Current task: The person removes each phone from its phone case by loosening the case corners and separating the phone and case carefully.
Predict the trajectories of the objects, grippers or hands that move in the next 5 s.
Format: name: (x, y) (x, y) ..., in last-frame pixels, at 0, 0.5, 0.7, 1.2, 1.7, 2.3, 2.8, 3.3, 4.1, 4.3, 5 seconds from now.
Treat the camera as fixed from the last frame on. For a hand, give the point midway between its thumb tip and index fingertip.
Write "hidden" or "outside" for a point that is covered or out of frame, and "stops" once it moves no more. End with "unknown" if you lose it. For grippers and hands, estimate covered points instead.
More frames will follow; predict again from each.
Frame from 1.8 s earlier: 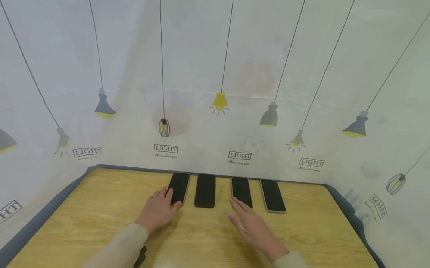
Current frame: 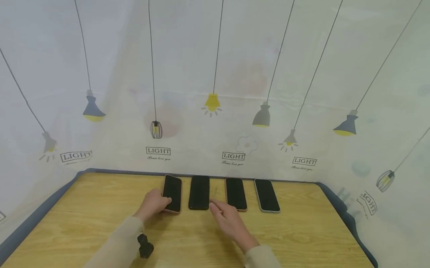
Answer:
black-screen smartphone: (172, 194) (176, 201) (180, 205) (190, 215) (194, 219) (196, 220) (196, 221) (196, 222) (194, 222) (194, 220) (188, 208)
pink phone case: (172, 194) (176, 202) (180, 206) (190, 216) (194, 220) (196, 220) (196, 222) (196, 223) (194, 223) (194, 221) (188, 208)
left hand: (169, 198) (172, 205) (176, 209) (185, 219) (190, 224) (191, 224) (192, 225) (192, 225) (189, 226) (188, 224) (183, 212)
right hand: (210, 198) (205, 197) (205, 196) (204, 196) (206, 195) (210, 195) (211, 201) (209, 200) (206, 200) (203, 195) (195, 215)

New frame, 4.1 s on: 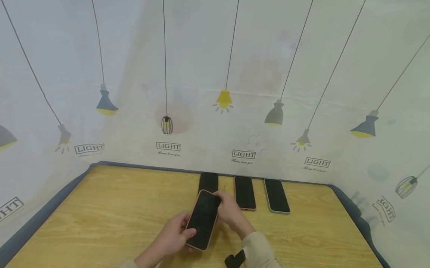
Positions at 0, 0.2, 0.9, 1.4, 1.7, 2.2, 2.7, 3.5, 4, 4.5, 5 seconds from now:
black-screen smartphone: (203, 220) (202, 217) (197, 205) (199, 206) (200, 207) (200, 209) (198, 209) (195, 206) stops
pink phone case: (203, 220) (202, 218) (197, 206) (199, 207) (200, 208) (200, 209) (197, 209) (194, 207) (195, 208) (193, 207) (181, 207)
left hand: (198, 223) (197, 221) (192, 209) (192, 209) (193, 209) (192, 211) (192, 211) (189, 209) (190, 210) (189, 211) (184, 212)
right hand: (215, 198) (212, 193) (204, 212) (198, 227) (199, 228) (198, 227) (198, 230) (199, 227) (198, 226) stops

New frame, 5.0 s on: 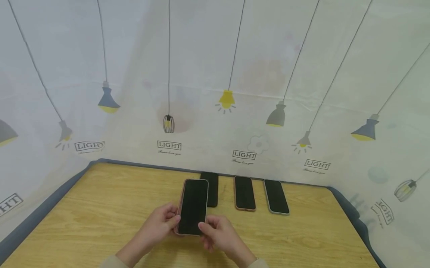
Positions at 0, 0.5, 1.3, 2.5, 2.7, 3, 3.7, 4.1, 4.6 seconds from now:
black-screen smartphone: (193, 207) (199, 207) (200, 218) (193, 233) (191, 234) (188, 236) stops
pink phone case: (182, 206) (179, 204) (174, 192) (181, 179) (181, 178) (181, 178) (181, 178) (180, 179) (181, 182)
left hand: (185, 211) (175, 209) (168, 197) (175, 184) stops
right hand: (201, 223) (206, 224) (207, 234) (202, 249) (201, 250) (198, 249) (194, 253) (198, 252) (215, 240)

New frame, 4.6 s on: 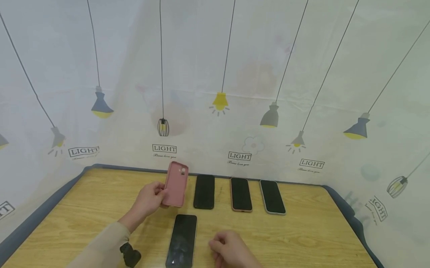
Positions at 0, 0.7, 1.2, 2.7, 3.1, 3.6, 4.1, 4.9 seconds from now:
left hand: (171, 187) (171, 188) (173, 190) (181, 188) (195, 191) (203, 199) (208, 197) (207, 194)
right hand: (211, 242) (220, 222) (221, 222) (228, 218) (230, 215) (231, 214) stops

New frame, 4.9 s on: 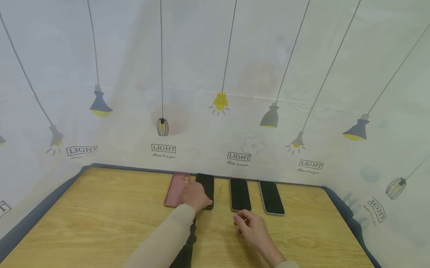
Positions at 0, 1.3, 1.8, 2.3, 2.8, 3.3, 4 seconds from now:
smartphone in black case: (205, 191) (203, 193) (205, 198) (207, 205) (210, 208) stops
left hand: (206, 195) (197, 193) (197, 200) (201, 205) (204, 209) stops
right hand: (233, 213) (234, 205) (232, 200) (229, 192) (224, 188) (224, 190) (226, 193)

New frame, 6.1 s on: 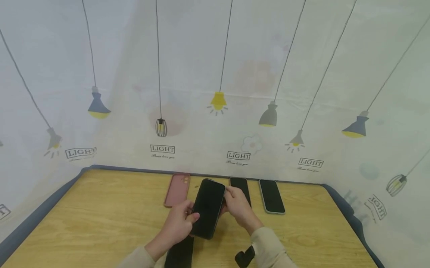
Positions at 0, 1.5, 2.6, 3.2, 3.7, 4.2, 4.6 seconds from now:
smartphone in black case: (208, 208) (203, 197) (209, 203) (209, 203) (210, 203) (210, 203) (206, 203)
left hand: (199, 209) (197, 199) (201, 202) stops
right hand: (220, 190) (211, 212) (207, 220) stops

